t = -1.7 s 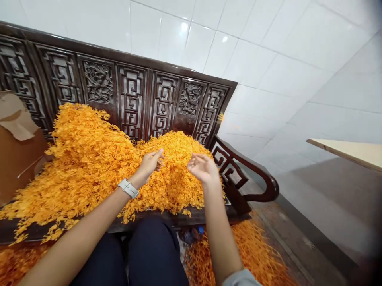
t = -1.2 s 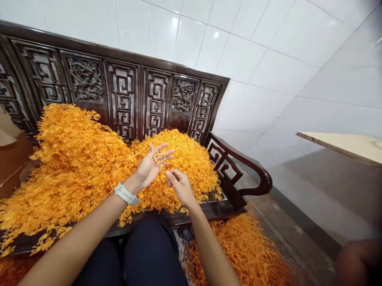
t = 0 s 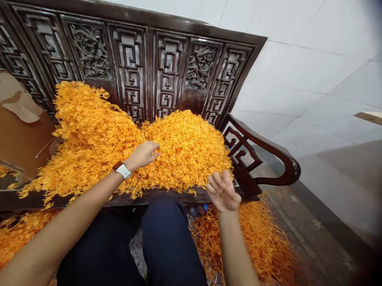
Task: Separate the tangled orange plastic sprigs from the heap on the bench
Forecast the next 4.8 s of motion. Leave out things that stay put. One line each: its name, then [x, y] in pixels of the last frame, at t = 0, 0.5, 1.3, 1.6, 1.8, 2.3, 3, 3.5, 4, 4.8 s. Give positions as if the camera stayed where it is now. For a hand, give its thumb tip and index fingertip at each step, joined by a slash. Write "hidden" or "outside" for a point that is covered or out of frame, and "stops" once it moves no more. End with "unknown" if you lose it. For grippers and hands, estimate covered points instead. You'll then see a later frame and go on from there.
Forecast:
orange plastic sprig: hidden [142, 143] [172, 94] [197, 96] [199, 99] [201, 102] [175, 112] [163, 123] [163, 126] [163, 132]
left hand: [160, 153]/[160, 152] [143, 150]/[139, 138] [133, 141]/[140, 135] [143, 118]/[144, 124] [167, 144]/[173, 127] [146, 142]/[146, 139] [175, 116]/[172, 119] [160, 120]/[159, 116] unknown
right hand: [226, 181]/[225, 185] [141, 139]/[143, 136] [179, 87]/[181, 95] [197, 94]/[200, 101] [202, 97]/[206, 106] [207, 102]/[215, 106] [177, 115]/[185, 115] [166, 126]/[178, 126] [219, 127]/[204, 130] [161, 131]/[169, 139]

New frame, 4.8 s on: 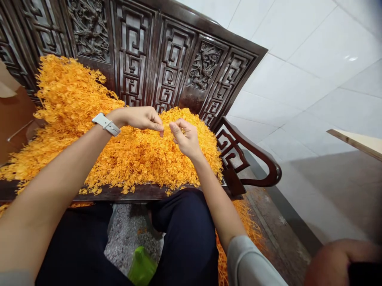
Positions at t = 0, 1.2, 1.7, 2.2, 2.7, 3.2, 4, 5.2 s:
orange plastic sprig: [168, 127] [168, 125] [156, 122] [173, 127] [164, 121] [166, 115] [172, 94] [172, 109]
left hand: [168, 135]/[148, 132] [163, 129]/[152, 126] [150, 125]/[141, 126] [166, 131]/[159, 133] [159, 122]/[156, 126] [160, 117]/[153, 119] [180, 98]/[176, 96] [170, 106]/[161, 115]
right hand: [168, 125]/[173, 135] [173, 121]/[171, 125] [200, 113]/[198, 100] [172, 129]/[171, 139] [169, 127]/[174, 121] [164, 147]/[180, 160] [168, 120]/[167, 127] [174, 117]/[175, 123]

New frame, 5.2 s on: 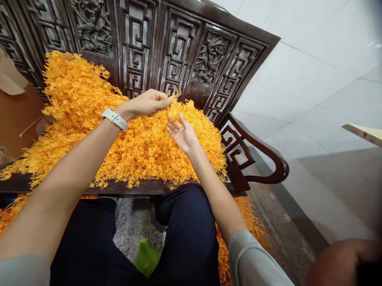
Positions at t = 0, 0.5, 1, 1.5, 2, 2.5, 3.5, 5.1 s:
orange plastic sprig: [176, 104] [165, 105] [163, 93] [190, 109] [178, 116] [149, 99] [155, 110] [149, 92]
left hand: [174, 100]/[165, 111] [154, 104]/[145, 109] [151, 98]/[148, 106] [179, 116]/[173, 120] [169, 118]/[160, 116] [138, 103]/[130, 105] [147, 107]/[143, 110] [146, 94]/[141, 100]
right hand: [178, 112]/[179, 118] [187, 112]/[190, 122] [181, 116]/[182, 113] [187, 110]/[185, 119] [196, 116]/[198, 133] [183, 122]/[186, 123] [186, 110]/[182, 112] [217, 140]/[202, 159]

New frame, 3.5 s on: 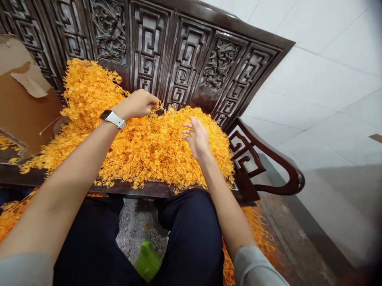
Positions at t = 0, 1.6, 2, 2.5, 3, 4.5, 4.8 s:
orange plastic sprig: [163, 112] [158, 95] [194, 110] [191, 108] [187, 81] [198, 128] [197, 130]
left hand: [155, 110]/[151, 112] [155, 97]/[150, 102] [189, 113]/[181, 118] [182, 109]/[177, 113] [186, 89]/[177, 99] [212, 136]/[193, 135] [205, 138]/[193, 142]
right hand: [193, 113]/[189, 115] [225, 144]/[209, 163] [189, 115]/[188, 119] [200, 132]/[199, 151] [197, 112]/[191, 112] [206, 113]/[199, 124] [208, 114]/[202, 123]

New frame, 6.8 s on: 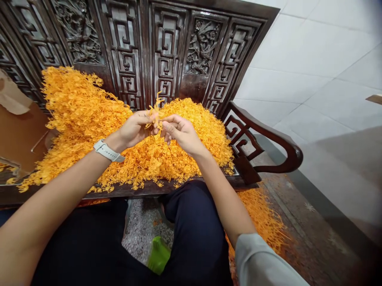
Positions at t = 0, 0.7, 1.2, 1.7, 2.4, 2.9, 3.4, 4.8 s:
orange plastic sprig: [156, 115] [141, 102] [141, 94] [151, 100] [152, 92] [122, 96] [134, 107] [166, 167]
left hand: [159, 118]/[153, 125] [142, 98]/[143, 108] [144, 90]/[154, 104] [159, 119]/[157, 114] [159, 106]/[159, 105] [134, 96]/[131, 97] [150, 108]/[147, 104] [180, 122]/[177, 123]
right hand: [161, 122]/[163, 126] [193, 127]/[191, 119] [148, 141]/[152, 129] [163, 130]/[167, 136] [169, 126]/[173, 133] [180, 114]/[179, 115] [175, 118]/[176, 108] [187, 109]/[179, 126]

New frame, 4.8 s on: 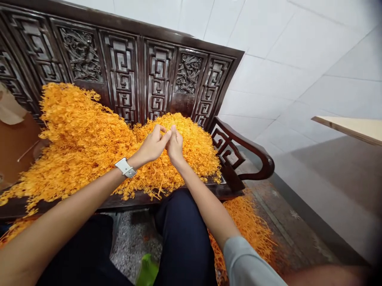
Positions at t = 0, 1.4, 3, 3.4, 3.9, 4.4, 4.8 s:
orange plastic sprig: [156, 175] [144, 211] hidden hidden hidden hidden hidden
orange plastic sprig: hidden hidden hidden hidden [138, 148] [150, 138] [157, 134]
left hand: [169, 135]/[167, 135] [168, 145]/[157, 150] [144, 186]/[137, 189] [135, 159]/[132, 152] [133, 145]/[133, 149] unknown
right hand: [175, 124]/[169, 138] [209, 109]/[200, 124] unknown

